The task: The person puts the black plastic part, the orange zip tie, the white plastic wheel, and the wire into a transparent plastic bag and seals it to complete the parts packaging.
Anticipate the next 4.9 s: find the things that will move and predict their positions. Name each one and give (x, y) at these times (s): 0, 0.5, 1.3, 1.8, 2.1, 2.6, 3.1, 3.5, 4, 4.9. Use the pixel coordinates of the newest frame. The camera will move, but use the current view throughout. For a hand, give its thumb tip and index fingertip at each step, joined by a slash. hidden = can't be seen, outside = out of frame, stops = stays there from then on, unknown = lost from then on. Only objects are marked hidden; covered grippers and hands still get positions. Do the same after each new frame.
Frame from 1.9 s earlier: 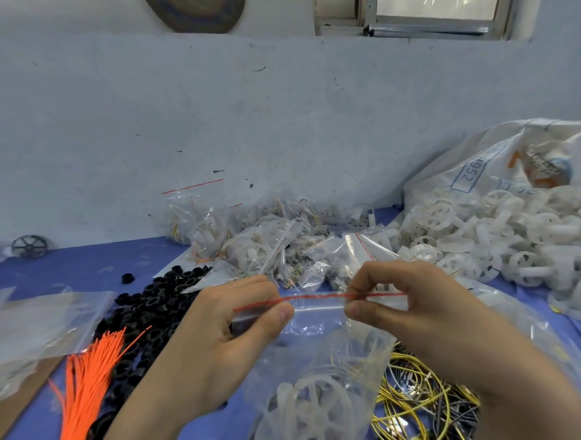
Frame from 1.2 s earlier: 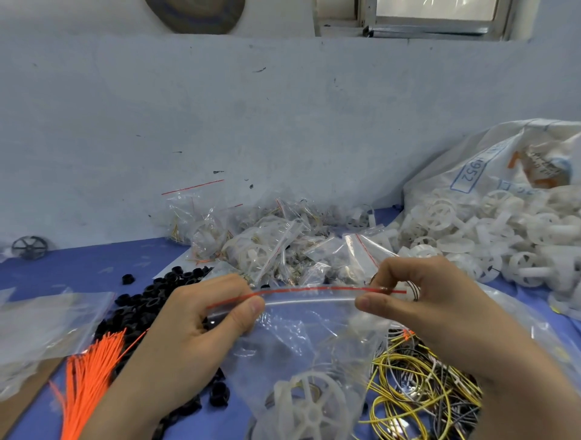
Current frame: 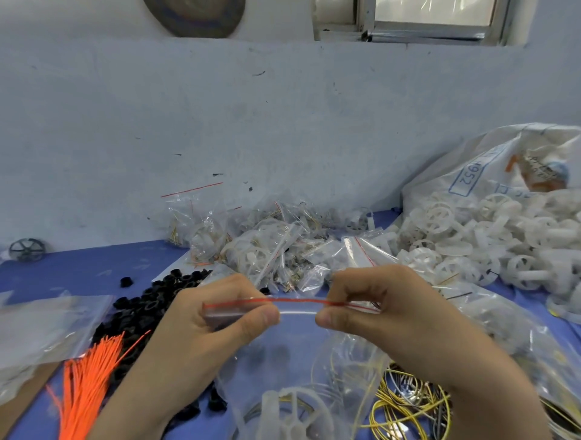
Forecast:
filled clear zip bag with red strip: (295, 372) (287, 375) (283, 392) (264, 396) (244, 369) (262, 245) (294, 257) stops
clear zip bag with red strip: (56, 325) (56, 325) (56, 325) (56, 325) (56, 325) (28, 334) (33, 309) (163, 237) (226, 361) (252, 376)
black plastic ring: hidden hidden hidden hidden hidden (280, 356) (280, 356) (277, 349) (317, 307) (320, 322)
left hand: (277, 316)/(275, 324) (256, 306)/(249, 322) (292, 331)/(289, 323) (249, 320)/(237, 323) (217, 287)/(215, 283) (81, 345)/(83, 342) (44, 302)/(48, 311) (126, 231)/(124, 218) (282, 288)/(293, 281) (280, 295)/(271, 264)
right hand: (307, 318)/(336, 330) (333, 310)/(370, 320) (286, 320)/(297, 332) (332, 358)/(309, 316) (270, 352)/(275, 365) (326, 246)/(316, 247) (292, 293)/(288, 283) (280, 351)/(263, 343) (291, 253)/(287, 296) (280, 293)/(281, 306)

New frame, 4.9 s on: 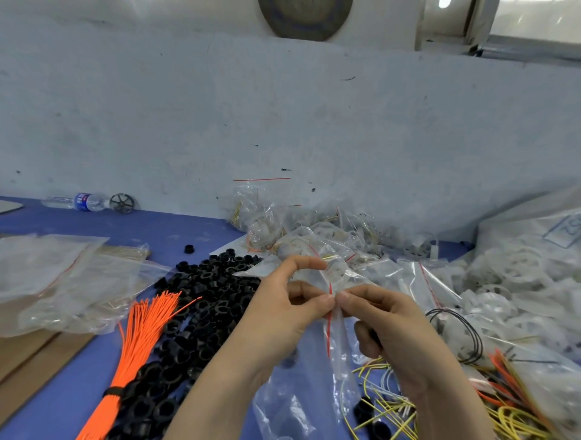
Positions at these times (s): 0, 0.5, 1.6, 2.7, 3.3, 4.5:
filled clear zip bag with red strip: (340, 261) (340, 261) (340, 261) (344, 295) (316, 272) (270, 229)
clear zip bag with red strip: (309, 367) (312, 363) (330, 374) (272, 327) (238, 308) (275, 347)
black plastic ring: (374, 337) hidden (366, 309) hidden hidden hidden
left hand: (334, 298)/(332, 266) (359, 315)/(355, 246) (338, 304)/(355, 239) (245, 264)/(252, 225) (219, 254)/(224, 218) (299, 307)/(313, 293)
right hand: (335, 297)/(333, 310) (339, 301)/(337, 318) (361, 302)/(346, 292) (360, 333)/(375, 331) (331, 256)/(330, 257) (399, 216)/(406, 210)

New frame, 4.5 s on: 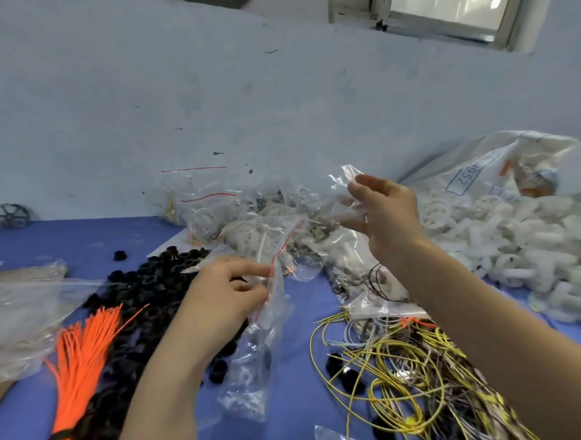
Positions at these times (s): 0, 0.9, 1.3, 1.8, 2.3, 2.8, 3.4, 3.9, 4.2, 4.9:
clear zip bag with red strip: (259, 331) (355, 342) (366, 313) (328, 336) (337, 361) (337, 368) (331, 369) (371, 346) (333, 312) (361, 333)
small clear packet of metal parts: (346, 195) (354, 289) (371, 303) (323, 343) (345, 378) (342, 387) (332, 388) (347, 372) (355, 364) (371, 347)
yellow and black wire coil: hidden hidden hidden (469, 326) (486, 321) (493, 309) (494, 329) (381, 296) (332, 282) (367, 369)
left hand: (266, 288)/(278, 271) (341, 300)/(392, 269) (332, 307)/(406, 283) (309, 282)/(362, 273) (323, 276)/(359, 286) (328, 284)/(371, 295) (334, 284)/(377, 275) (374, 318)/(438, 296) (318, 305)/(323, 260) (334, 283)/(307, 278)
right hand: (346, 184)/(352, 177) (375, 279)/(354, 267) (398, 261)/(379, 263) (479, 308)/(468, 323) (491, 315)/(495, 319) (488, 271)/(480, 277) (431, 294)/(427, 305) unknown

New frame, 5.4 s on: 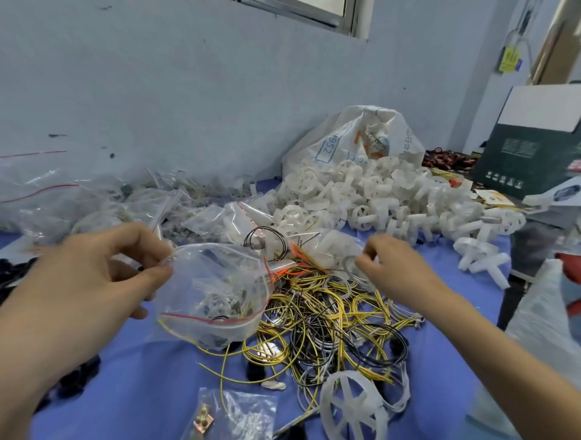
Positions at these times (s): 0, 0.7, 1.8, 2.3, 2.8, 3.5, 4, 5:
clear zip bag with red strip: (213, 298) (207, 305) hidden hidden hidden (211, 278) (233, 277) (180, 310)
yellow and black wire coil: (213, 324) hidden hidden hidden hidden hidden hidden (160, 356)
white wire coil: (357, 269) (215, 284) hidden hidden hidden hidden hidden hidden
white plastic wheel: hidden hidden hidden hidden hidden (230, 217) (247, 235) (160, 331)
left hand: (164, 272)/(162, 250) (186, 271)/(194, 246) unknown
right hand: (357, 253)/(370, 266) (229, 275)/(222, 266) unknown

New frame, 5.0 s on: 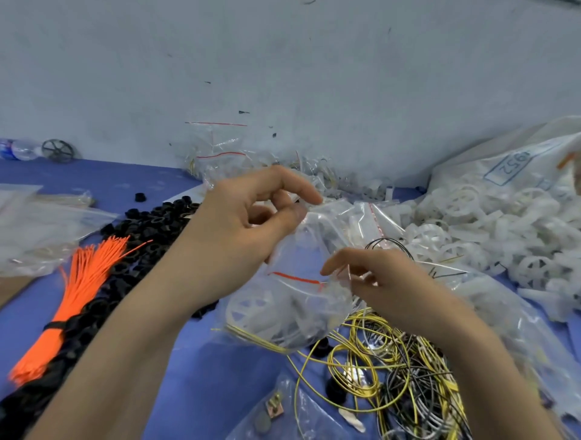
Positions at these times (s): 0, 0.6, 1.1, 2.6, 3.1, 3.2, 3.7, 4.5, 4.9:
clear zip bag with red strip: (290, 295) (298, 289) (309, 277) (325, 276) (339, 291) (345, 296) (343, 304) (340, 308) (338, 311)
yellow and black wire coil: (263, 336) (267, 333) (285, 320) (297, 317) (301, 327) (309, 331) (311, 336) (311, 337) (316, 339)
white plastic wheel: (271, 310) (271, 307) (294, 297) (309, 286) (321, 293) (334, 300) (334, 311) stops
left hand: (305, 207)/(323, 204) (317, 235)/(329, 206) (275, 225)/(305, 237) (307, 226)/(328, 194) (342, 249)/(375, 216) (365, 260)/(399, 225) (365, 269)/(351, 273) (363, 258)/(335, 274) (363, 255)/(333, 275)
right hand: (346, 277)/(315, 275) (375, 259)/(372, 256) (400, 239)/(404, 229) (419, 238)/(424, 210) (393, 260)/(382, 210) (371, 278)/(359, 242) (358, 273)/(358, 267) (352, 276)/(344, 275) (344, 284)/(345, 281)

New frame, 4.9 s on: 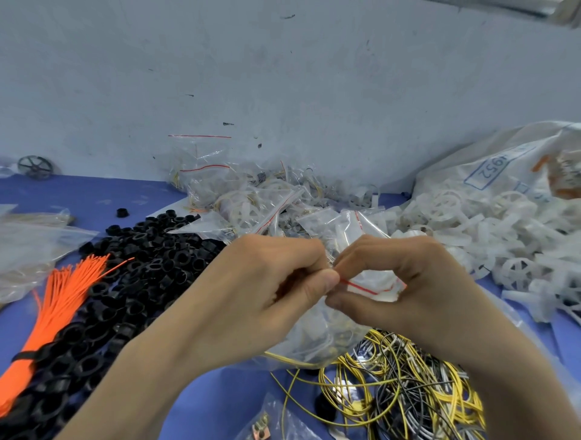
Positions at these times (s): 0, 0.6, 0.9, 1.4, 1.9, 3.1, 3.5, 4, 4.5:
clear zip bag with red strip: (318, 328) (318, 322) (314, 326) (315, 322) (310, 307) (294, 346) (295, 351) (292, 345) (294, 344)
yellow and black wire coil: (295, 359) (294, 355) (292, 358) (285, 359) (270, 350) (275, 393) stops
white plastic wheel: (310, 331) (312, 325) (309, 328) (307, 327) (310, 311) (284, 355) (285, 358) (285, 351) (284, 352)
left hand: (340, 270)/(312, 291) (332, 269)/(312, 291) (332, 269)/(314, 301) (319, 270)/(307, 290) (306, 221)/(293, 254) (331, 265)/(318, 280) (329, 268)/(318, 283) (321, 262)/(305, 276) (325, 263)/(313, 276)
right hand: (323, 299)/(325, 296) (323, 287)/(325, 281) (317, 291)/(319, 289) (324, 291)/(324, 272) (346, 261)/(341, 253) (326, 284)/(328, 277) (322, 284)/(328, 279) (327, 280)/(329, 271) (330, 273)/(331, 271)

